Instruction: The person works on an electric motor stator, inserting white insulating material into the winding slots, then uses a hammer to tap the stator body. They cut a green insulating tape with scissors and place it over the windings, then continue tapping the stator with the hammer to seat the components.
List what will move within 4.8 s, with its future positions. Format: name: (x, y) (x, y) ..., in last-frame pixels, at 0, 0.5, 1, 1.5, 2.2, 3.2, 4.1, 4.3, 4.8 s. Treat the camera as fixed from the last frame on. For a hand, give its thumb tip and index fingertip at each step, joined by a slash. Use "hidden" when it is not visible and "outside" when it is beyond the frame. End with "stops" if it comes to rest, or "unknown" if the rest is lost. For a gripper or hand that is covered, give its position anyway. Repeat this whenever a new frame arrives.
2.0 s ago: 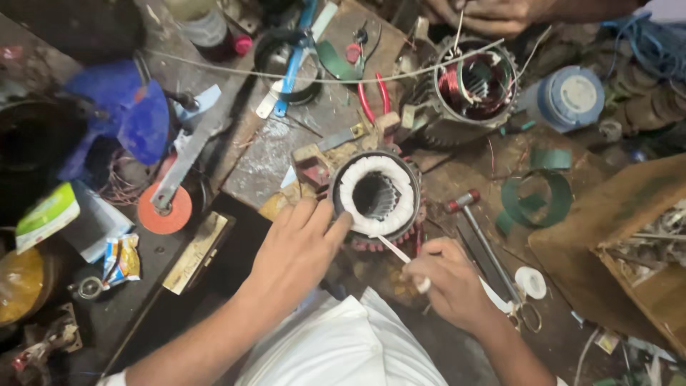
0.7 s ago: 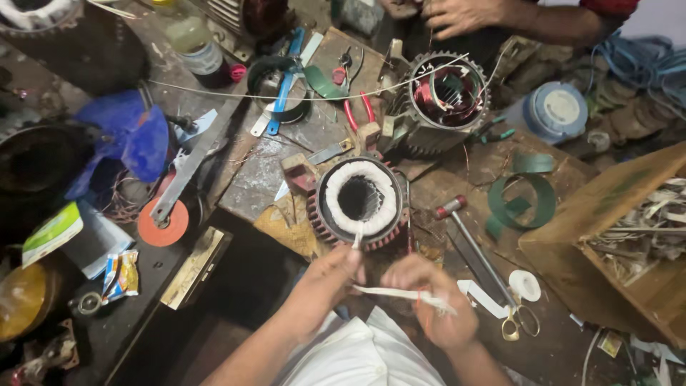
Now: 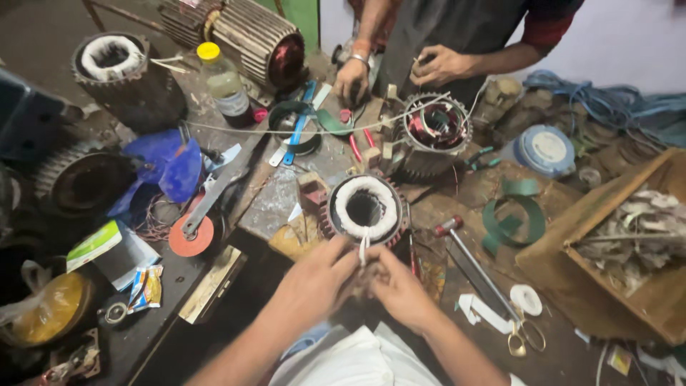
short white tape strip: (364, 250) (372, 248) (370, 249) (335, 266) (372, 233) (351, 241) (346, 239) (340, 242) (312, 289)
brass-handled scissors: (510, 317) (510, 317) (510, 317) (510, 317) (517, 325) (386, 268) (415, 281) (404, 271) (503, 330)
left hand: (352, 280)/(354, 261) (355, 262)/(364, 250) (330, 275)/(339, 259) (308, 281)/(306, 265) (365, 242)/(361, 240) (342, 263)/(344, 238) (359, 240)/(348, 236) (354, 243)/(351, 242) (326, 290)/(318, 288)
right hand: (367, 281)/(357, 258) (372, 269)/(375, 263) (391, 226)/(401, 231) (467, 269)/(467, 270) (507, 344)/(518, 355) (404, 270)/(371, 299) (426, 274)/(386, 312) (411, 259)/(374, 293) (472, 357)/(477, 359)

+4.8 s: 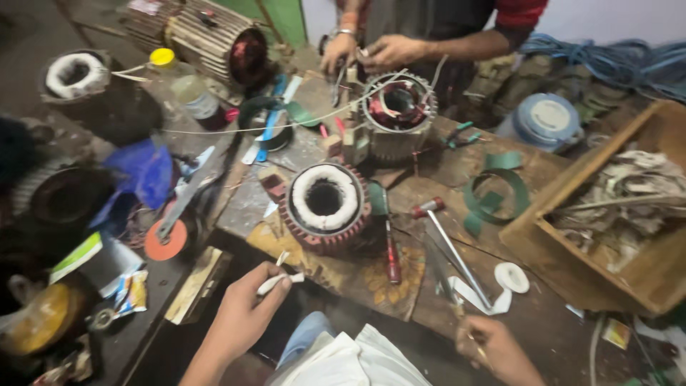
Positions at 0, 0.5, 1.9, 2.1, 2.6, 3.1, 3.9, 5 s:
red finned motor stator: (325, 206) (325, 206) (325, 206) (325, 206) (325, 206) (329, 207) (331, 208) (335, 243)
short white tape strip: (274, 281) (208, 202) (199, 147) (196, 148) (180, 133) (196, 144) stops
brass-handled scissors: (457, 309) (506, 311) (481, 300) stops
red-handled screwdriver: (391, 249) (391, 249) (472, 242) stops
left hand: (284, 281)/(279, 280) (217, 204)/(207, 196) (190, 131)/(184, 130) (187, 132)/(186, 132) (170, 121)/(122, 99) (322, 183)/(323, 157) (297, 164)/(290, 171) (322, 209)/(299, 219)
right hand: (448, 341)/(456, 343) (507, 325)/(518, 313) (462, 260)/(484, 245) (455, 275)/(475, 265) (453, 292)/(468, 283) (376, 265)/(382, 259) (350, 200)/(369, 175) (376, 210)/(375, 188)

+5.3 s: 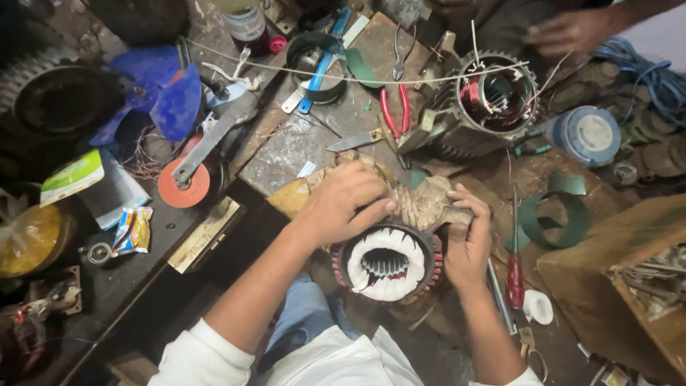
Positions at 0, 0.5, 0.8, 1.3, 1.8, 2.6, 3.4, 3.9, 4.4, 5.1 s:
red finned motor stator: (388, 242) (389, 242) (392, 251) (393, 248) (379, 205) (298, 153) (310, 170) (309, 161) (309, 159) (319, 159)
yellow patterned cloth: (300, 197) (300, 197) (300, 197) (300, 197) (300, 197) (369, 232) (389, 238) (412, 231) (432, 243) (407, 285)
flat steel knife blade: (356, 140) (356, 140) (361, 134) (357, 125) stops
left hand: (391, 207)/(384, 199) (333, 137)/(327, 131) (343, 133)/(345, 117) (356, 184)/(345, 166) (379, 217)/(363, 185) (232, 139)/(254, 144) (342, 140)/(310, 109) (314, 95)/(265, 106) (281, 96)/(273, 128) (277, 130)/(277, 141)
right hand: (455, 223)/(457, 201) (461, 227)/(458, 206) (463, 226)/(460, 213) (456, 223)/(460, 204) (437, 160)/(444, 157) (391, 251)/(402, 231) (426, 214)/(442, 190) (349, 222)/(387, 182) (347, 240)/(376, 197) (355, 137)/(376, 117)

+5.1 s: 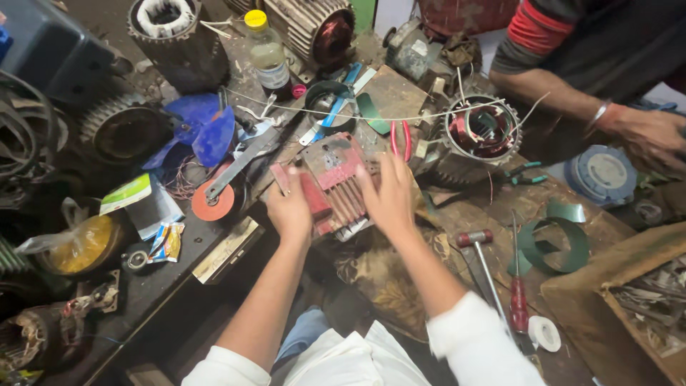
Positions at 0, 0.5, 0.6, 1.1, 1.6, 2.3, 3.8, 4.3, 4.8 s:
red finned motor stator: (331, 187) (340, 201) (345, 210) (400, 272) (385, 261) (374, 240) (384, 234) stops
left hand: (292, 156)/(293, 167) (319, 195)/(310, 203) (333, 226)/(321, 225) (333, 232)/(336, 213) (369, 212)/(384, 206) (348, 258)/(328, 216) (387, 211)/(398, 199) (334, 189)/(323, 155) (369, 243)/(370, 228)
right hand: (355, 161)/(373, 145) (345, 167)/(359, 133) (362, 189)/(377, 151) (449, 282)/(438, 260) (423, 274)/(439, 257) (411, 208)/(397, 193) (429, 249)/(425, 226) (402, 243)/(413, 221) (381, 222)/(375, 201)

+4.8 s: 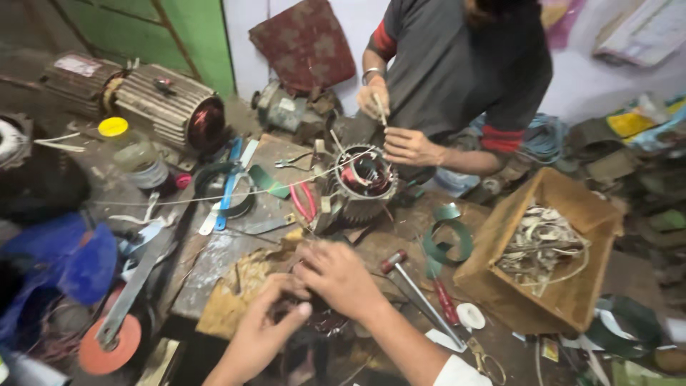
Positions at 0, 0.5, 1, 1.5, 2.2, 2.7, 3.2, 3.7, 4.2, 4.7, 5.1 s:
red-handled screwdriver: (442, 292) (442, 292) (442, 292) (442, 292) (444, 296) (445, 299) (469, 289) (469, 303) (458, 309) (452, 311) (432, 308)
left hand: (308, 310)/(303, 294) (320, 299)/(310, 288) (362, 339)/(355, 324) (299, 327)/(292, 286) (147, 323)/(167, 341) (274, 376)/(273, 369) (266, 292)/(253, 275) (227, 323)/(292, 270) outside (341, 326)/(327, 292) (342, 321)/(329, 301)
right hand: (311, 283)/(299, 267) (321, 283)/(323, 249) (357, 261)/(356, 257) (340, 312)/(349, 263) (460, 300)/(427, 281) (442, 304)/(454, 294) (476, 290)/(484, 289) (476, 300)/(487, 294) (446, 310)/(449, 304) (439, 311)/(442, 307) (423, 310)/(431, 303)

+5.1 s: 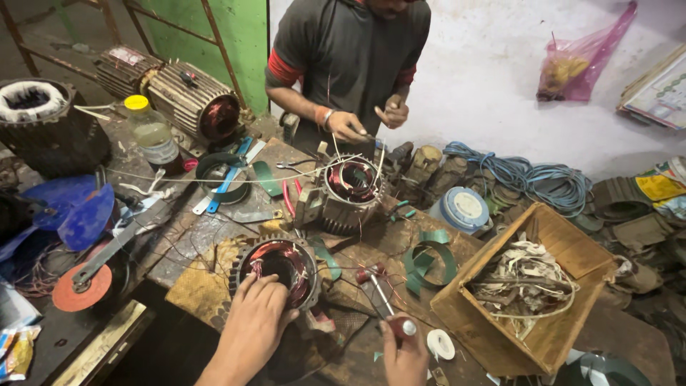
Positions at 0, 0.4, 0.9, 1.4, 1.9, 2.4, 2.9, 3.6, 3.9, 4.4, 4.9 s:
red-handled screwdriver: (397, 325) (406, 319) (400, 316) (452, 312) (454, 322) (456, 332) (353, 250) (377, 288) (309, 235) (358, 263) (320, 255)
left hand: (296, 312)/(286, 289) (296, 308)/(287, 293) (293, 311)/(286, 292) (278, 316)/(280, 296) (285, 291)/(281, 279) (292, 244)/(285, 238) (286, 242)/(283, 237) stops
right hand: (387, 325)/(396, 319) (393, 318)/(399, 313) (392, 316)/(390, 307) (478, 325)/(438, 298) (499, 363)/(434, 320) (498, 369)/(407, 332) (374, 259)/(345, 267) (350, 283)/(347, 294) (287, 242)/(292, 251) (367, 269)/(343, 272) (328, 275)/(310, 258)

